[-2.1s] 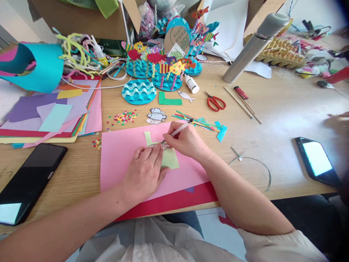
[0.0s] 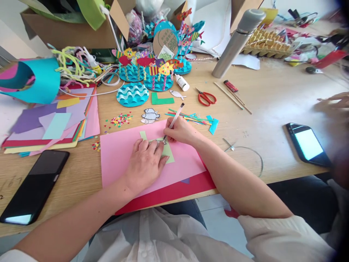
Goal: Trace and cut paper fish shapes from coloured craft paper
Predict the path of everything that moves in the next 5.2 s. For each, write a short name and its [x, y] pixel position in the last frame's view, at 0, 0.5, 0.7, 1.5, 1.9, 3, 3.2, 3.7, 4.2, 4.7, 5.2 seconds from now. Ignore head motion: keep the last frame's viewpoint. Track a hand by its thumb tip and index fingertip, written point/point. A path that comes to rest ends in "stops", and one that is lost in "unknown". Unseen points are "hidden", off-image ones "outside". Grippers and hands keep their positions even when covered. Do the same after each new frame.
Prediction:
white pen with black ends: [174, 120] [179, 125] [181, 125] [183, 125] [183, 125] [182, 127] [182, 126] [182, 127] [193, 123] [178, 136] [174, 141]
left hand: [166, 156]/[163, 144] [166, 156]/[164, 143] [167, 156]/[164, 143] [166, 156]/[164, 142] [166, 156]/[165, 142] [165, 155]/[165, 142] [165, 156]/[165, 141] [165, 155]/[165, 142] [161, 153]/[164, 141] [144, 150]/[157, 133] [149, 146]/[155, 137]
right hand: [166, 132]/[168, 133] [168, 134]/[173, 134] [169, 133]/[173, 133] [171, 134]/[175, 134] [171, 135]/[175, 135] [171, 137]/[174, 137] [171, 137]/[175, 137] [171, 137]/[175, 137] [173, 130]/[179, 130] [168, 142]/[168, 142] [165, 147]/[165, 147]

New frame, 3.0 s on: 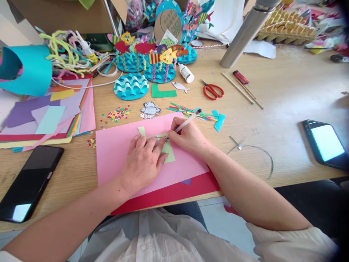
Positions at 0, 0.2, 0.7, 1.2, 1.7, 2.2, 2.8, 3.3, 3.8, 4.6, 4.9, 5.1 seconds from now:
white pen with black ends: [185, 123] [185, 123] [185, 123] [197, 119] [179, 134] [174, 139] [173, 139] [175, 135] [177, 133] [181, 131] [182, 130] [182, 128]
left hand: [165, 154]/[165, 139] [165, 154]/[165, 139] [165, 153]/[165, 139] [161, 152]/[165, 139] [142, 148]/[157, 130] [147, 143]/[155, 134] [149, 144]/[157, 137] [149, 144]/[156, 139] [151, 145]/[161, 143] stops
right hand: [171, 134]/[175, 134] [171, 134]/[176, 134] [172, 134]/[176, 135] [174, 126]/[180, 127] [168, 140]/[168, 140] [165, 145]/[165, 145] [165, 145]/[164, 146] [168, 143]/[168, 143] [170, 140]/[171, 140] stops

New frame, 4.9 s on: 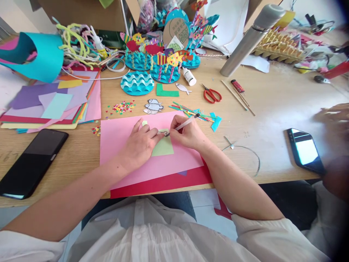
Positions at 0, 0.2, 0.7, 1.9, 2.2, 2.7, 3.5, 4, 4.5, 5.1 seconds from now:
white pen with black ends: [183, 124] [184, 123] [185, 122] [177, 131] [176, 131] [175, 127] [156, 117] [155, 120] [154, 120] [153, 122]
left hand: [155, 138]/[164, 136] [155, 139]/[163, 136] [155, 140]/[164, 136] [167, 149]/[162, 138] [168, 153]/[162, 140] [167, 152]/[161, 140] [167, 153]/[160, 144] [167, 154]/[159, 150] stops
right hand: [173, 132]/[175, 133] [174, 132]/[175, 132] [175, 130]/[177, 130] [164, 130]/[166, 130] [163, 130]/[164, 130] [162, 128]/[165, 129] [147, 123]/[149, 129] [148, 124]/[150, 128] [147, 125]/[148, 130] [147, 127]/[148, 131]

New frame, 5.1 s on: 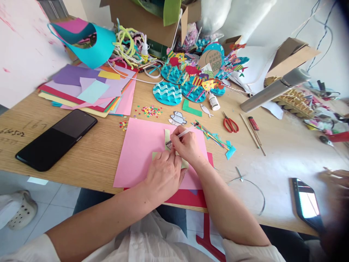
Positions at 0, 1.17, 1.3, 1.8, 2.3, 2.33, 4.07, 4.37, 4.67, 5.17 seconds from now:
white pen with black ends: [181, 135] [183, 135] [197, 130] [244, 139] [196, 160] stops
left hand: [184, 168]/[178, 160] [183, 169]/[176, 163] [183, 169]/[176, 162] [166, 152]/[175, 140] [177, 149]/[182, 139] [177, 149]/[182, 139] unknown
right hand: [173, 137]/[173, 141] [176, 138]/[177, 142] [182, 132]/[183, 136] [219, 132]/[223, 136] [184, 157]/[185, 158] [183, 157]/[184, 158] [183, 155]/[185, 158] stops

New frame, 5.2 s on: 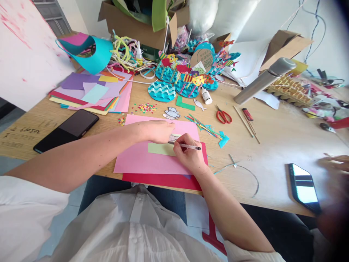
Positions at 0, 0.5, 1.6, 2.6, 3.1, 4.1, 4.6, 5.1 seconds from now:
white pen with black ends: [185, 146] [189, 143] [192, 140] [192, 141] [193, 141] [193, 141] [210, 139] [203, 138]
left hand: [168, 138]/[171, 133] [164, 139]/[169, 135] [158, 142]/[167, 140] [161, 141]/[169, 141] [161, 140]/[169, 141] [161, 141]/[169, 141] [162, 140]/[171, 140] [164, 144]/[169, 143]
right hand: [176, 144]/[178, 146] [178, 143]/[181, 146] [181, 140]/[183, 142] [182, 141]/[183, 143] [182, 142]/[185, 143] [183, 141]/[185, 144] [201, 131]/[200, 135] [195, 133]/[194, 127]

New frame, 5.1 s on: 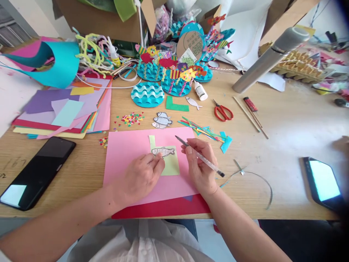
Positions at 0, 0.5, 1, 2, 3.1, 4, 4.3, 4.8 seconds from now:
white pen with black ends: [200, 156] [183, 150] [183, 150] [226, 96] [177, 143] [185, 139] [186, 139] [177, 146]
white paper fish template: [162, 151] [162, 151] [163, 150] [197, 89] [188, 104] stops
light green paper piece: [167, 162] [167, 162] [167, 162] [167, 162] [164, 161] [157, 151] [159, 169] [148, 147]
left hand: [155, 166]/[162, 161] [152, 169]/[157, 169] [150, 167]/[154, 170] [147, 167]/[152, 172] [146, 167]/[157, 169] [151, 152]/[147, 156] [153, 166]/[149, 168] [143, 145]/[137, 147]
right hand: [189, 150]/[187, 142] [174, 151]/[171, 148] [174, 153]/[171, 148] [206, 99]/[212, 94] [174, 152]/[169, 147] [169, 144]/[172, 138] [168, 147]/[173, 137] [173, 147]/[164, 146]

